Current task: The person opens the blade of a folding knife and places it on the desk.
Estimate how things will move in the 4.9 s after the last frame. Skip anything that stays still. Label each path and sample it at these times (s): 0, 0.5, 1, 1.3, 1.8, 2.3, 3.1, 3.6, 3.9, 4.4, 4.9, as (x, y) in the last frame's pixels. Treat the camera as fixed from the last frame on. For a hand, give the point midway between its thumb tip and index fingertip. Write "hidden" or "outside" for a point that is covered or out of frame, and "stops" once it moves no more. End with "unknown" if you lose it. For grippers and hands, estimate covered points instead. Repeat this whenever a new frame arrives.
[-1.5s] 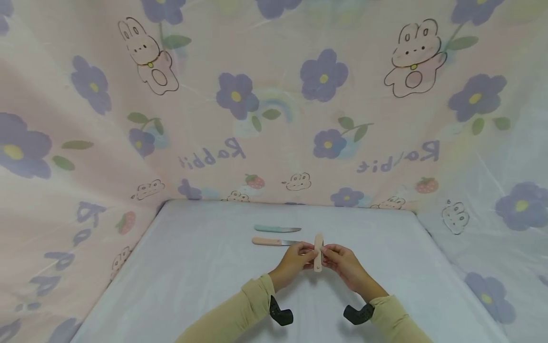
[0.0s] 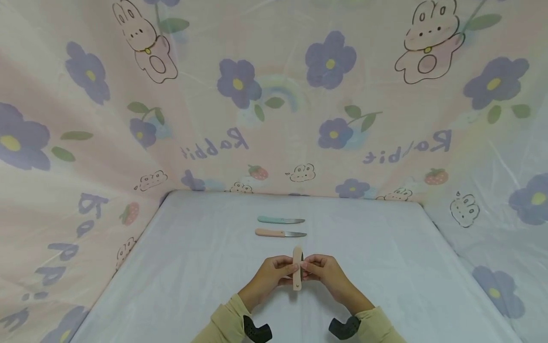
pale pink folding knife: (297, 269) (298, 269) (298, 274) (298, 274) (296, 274) (293, 274) (290, 266) (289, 261) (289, 260) stops
left hand: (301, 267) (301, 268) (301, 268) (300, 267) (297, 265) (290, 261) (279, 253) (274, 251) stops
right hand: (304, 267) (307, 265) (305, 267) (304, 267) (306, 267) (310, 263) stops

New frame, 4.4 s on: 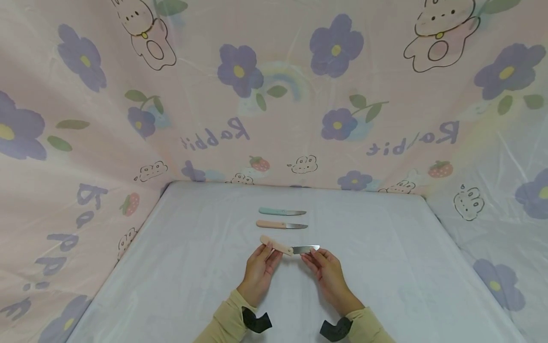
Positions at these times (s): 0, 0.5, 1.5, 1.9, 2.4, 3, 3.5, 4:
pale pink folding knife: (289, 250) (289, 249) (287, 248) (289, 247) (285, 244) (284, 239) stops
right hand: (315, 253) (314, 254) (312, 254) (313, 255) (313, 250) (314, 244) (309, 242) (308, 242)

